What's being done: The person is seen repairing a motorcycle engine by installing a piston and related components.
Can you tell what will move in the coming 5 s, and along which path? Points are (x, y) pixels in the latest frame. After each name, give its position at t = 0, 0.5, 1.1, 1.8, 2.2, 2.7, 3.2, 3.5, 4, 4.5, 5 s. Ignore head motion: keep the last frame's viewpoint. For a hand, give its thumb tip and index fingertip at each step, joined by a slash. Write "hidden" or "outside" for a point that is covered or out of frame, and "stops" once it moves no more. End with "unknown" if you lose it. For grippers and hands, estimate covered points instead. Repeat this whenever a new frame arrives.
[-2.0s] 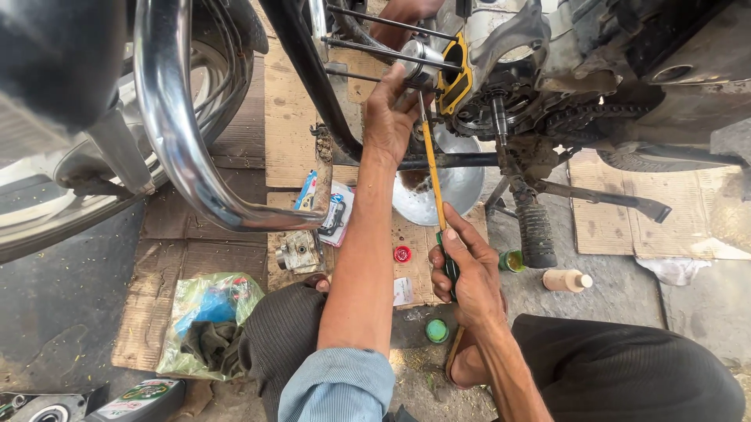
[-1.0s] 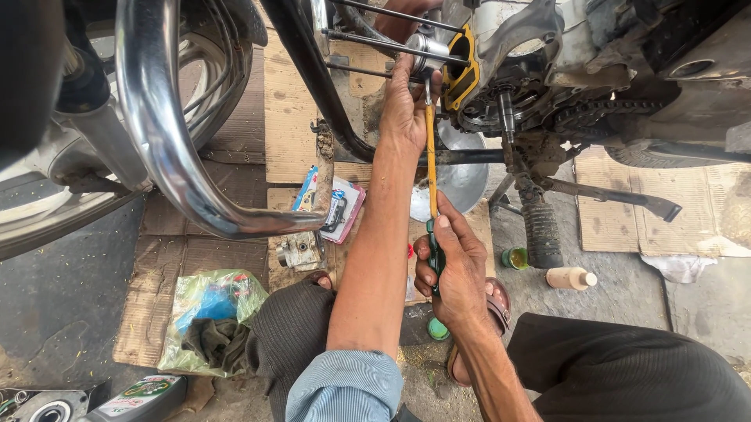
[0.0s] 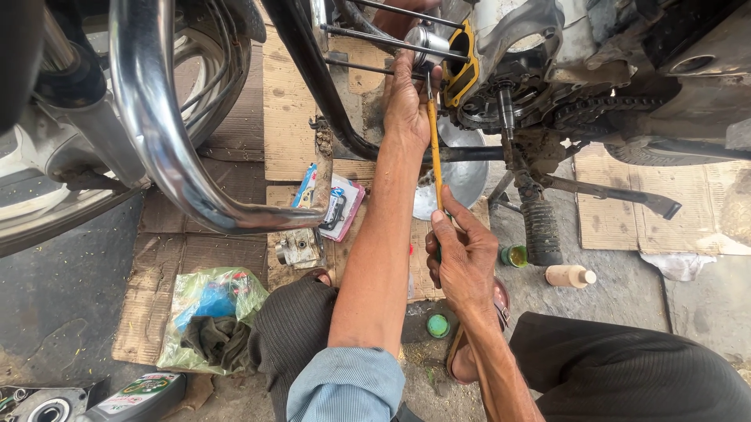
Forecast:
yellow screwdriver with green handle: (438, 188) (446, 185) (443, 182) (442, 179) (443, 179) (444, 178) (433, 175) stops
right hand: (437, 217)/(440, 189) (443, 212)/(449, 184) (438, 212)/(447, 182) (446, 206)/(446, 181) (449, 204)/(445, 180) (449, 204)/(446, 179) (437, 198)/(434, 176) (433, 199)/(431, 175) (429, 198)/(430, 175) (432, 202)/(434, 177) (425, 199)/(433, 176)

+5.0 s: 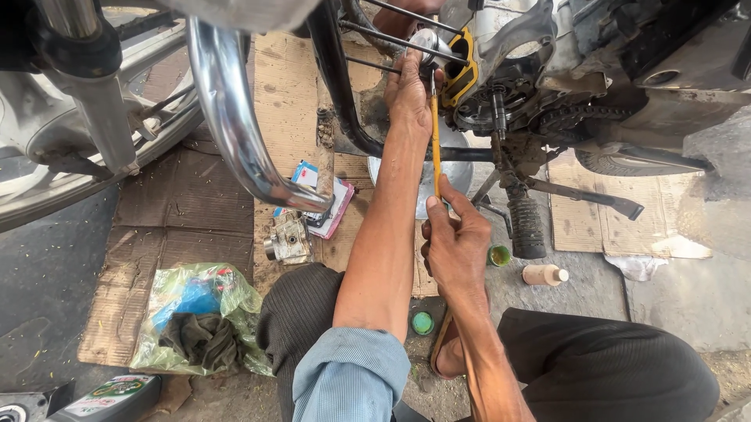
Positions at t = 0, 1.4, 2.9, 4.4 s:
yellow screwdriver with green handle: (437, 176) (463, 169) (489, 147) (447, 289)
silver piston: (428, 49) (427, 55) (424, 67) (430, 96)
left hand: (414, 51)/(412, 52) (404, 54)/(431, 59) (400, 62)/(422, 69) (268, 395)/(264, 373)
right hand: (432, 201)/(439, 179) (464, 208)/(471, 180) (501, 184)/(501, 155) (421, 316)/(430, 318)

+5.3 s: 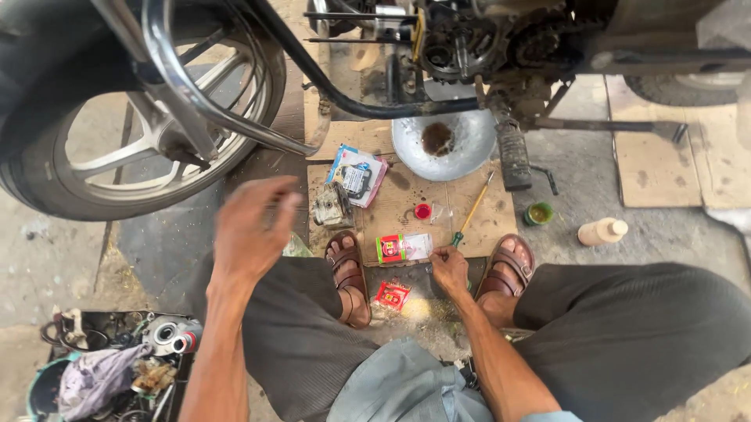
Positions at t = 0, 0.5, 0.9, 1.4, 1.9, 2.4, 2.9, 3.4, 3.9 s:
yellow screwdriver with green handle: (468, 219) (468, 219) (468, 219) (468, 219) (475, 225) (441, 239) (416, 108) (419, 83) (424, 76)
silver piston: (391, 22) (391, 22) (391, 22) (391, 22) (391, 22) (391, 22) (391, 22) (393, 10) (389, 4)
left hand: (288, 197)/(284, 179) (337, 238)/(335, 222) (339, 237)/(338, 220) (349, 233)/(349, 217) (346, 236)/(346, 221) (372, 209)/(368, 182) (359, 34)/(368, 44) outside/(389, 15) outside/(387, 12)
right hand: (432, 254)/(436, 254) (426, 258)/(430, 258) (424, 259)/(428, 259) (447, 256)/(448, 256) (453, 242)/(474, 236) (430, 243)/(430, 250) (417, 151)/(420, 124) (420, 132)/(424, 106) (431, 121)/(429, 96)

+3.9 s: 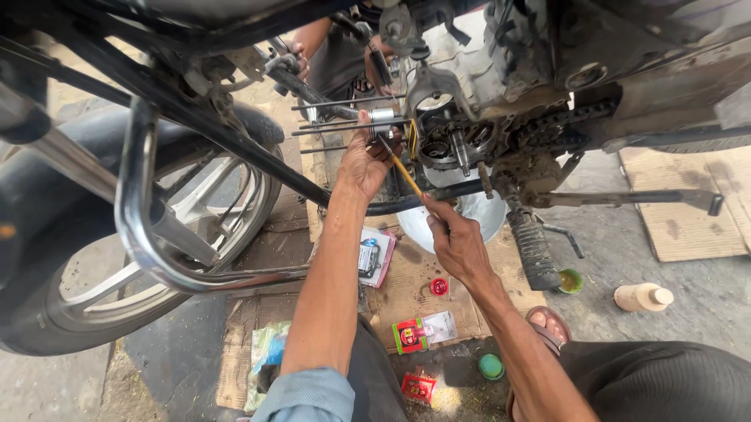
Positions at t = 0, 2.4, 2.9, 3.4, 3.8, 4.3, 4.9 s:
yellow screwdriver with green handle: (417, 190) hidden hidden (480, 299) (491, 307) (475, 327) (475, 327)
left hand: (361, 118)/(382, 124) (379, 125)/(380, 116) (380, 124)/(380, 118) (381, 126)/(379, 120) (370, 118)/(373, 114) (379, 152)/(356, 137) (324, 315)/(305, 288)

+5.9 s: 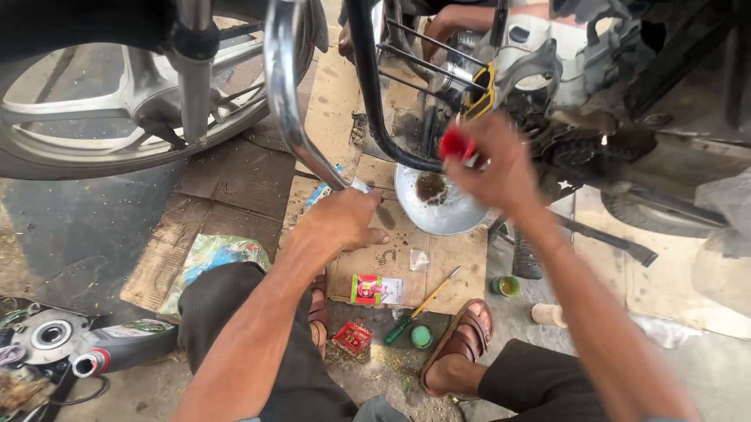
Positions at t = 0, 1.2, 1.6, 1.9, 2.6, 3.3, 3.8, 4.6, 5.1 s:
small red bottle cap: (456, 145) (474, 36) (480, 31) (480, 39) (458, 232) (448, 264) (500, 293) (509, 387) (482, 379)
finned metal engine cylinder block: (311, 230) (311, 230) (311, 230) (311, 230) (312, 220) (334, 265) (381, 302) (317, 315) (321, 315)
left hand: (386, 240)/(372, 206) (385, 243)/(371, 219) (385, 243)/(372, 219) (383, 245)/(372, 223) (337, 233)/(288, 209) (335, 273)/(312, 236) (353, 313)/(388, 276) (361, 329)/(400, 281) (377, 325)/(412, 284)
right hand: (447, 157)/(453, 123) (478, 57)/(483, 24) (485, 52)/(493, 21) (480, 59)/(491, 30) (453, 246)/(478, 219) (439, 281)/(454, 252) (486, 307)/(512, 272) (484, 392)/(477, 328) (480, 379)/(457, 325)

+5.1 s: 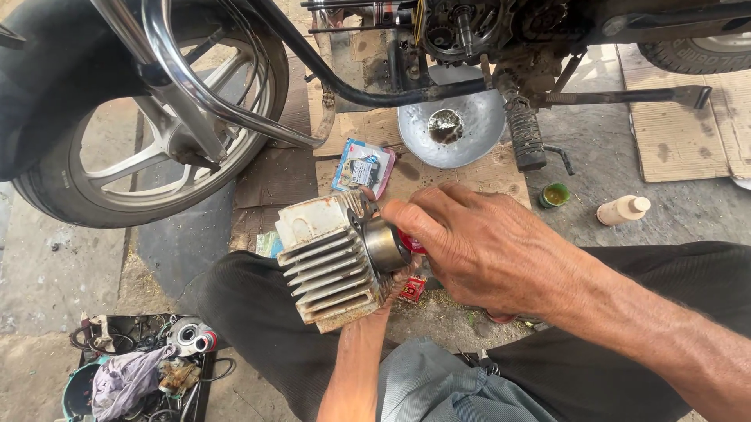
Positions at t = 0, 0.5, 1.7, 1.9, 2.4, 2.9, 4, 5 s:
small red bottle cap: (412, 240) (409, 245) (536, 200) (536, 200) (536, 200) hidden hidden hidden
finned metal engine cylinder block: (338, 259) (339, 262) (358, 252) (352, 276) (350, 298) (340, 247) (356, 222) (416, 273)
left hand: (350, 237)/(374, 195) (334, 241)/(368, 201) (340, 211)/(390, 191) (339, 231)/(388, 213) (350, 256)/(386, 230) (283, 266)/(318, 217) (287, 240)/(306, 186) (368, 344)/(399, 194)
right hand: (439, 252)/(390, 205) (436, 252)/(394, 213) (461, 215)/(465, 190) (453, 246)/(433, 230) (459, 321)/(419, 309) (502, 293)/(459, 219) (380, 356)/(427, 148) (479, 160)/(418, 206)

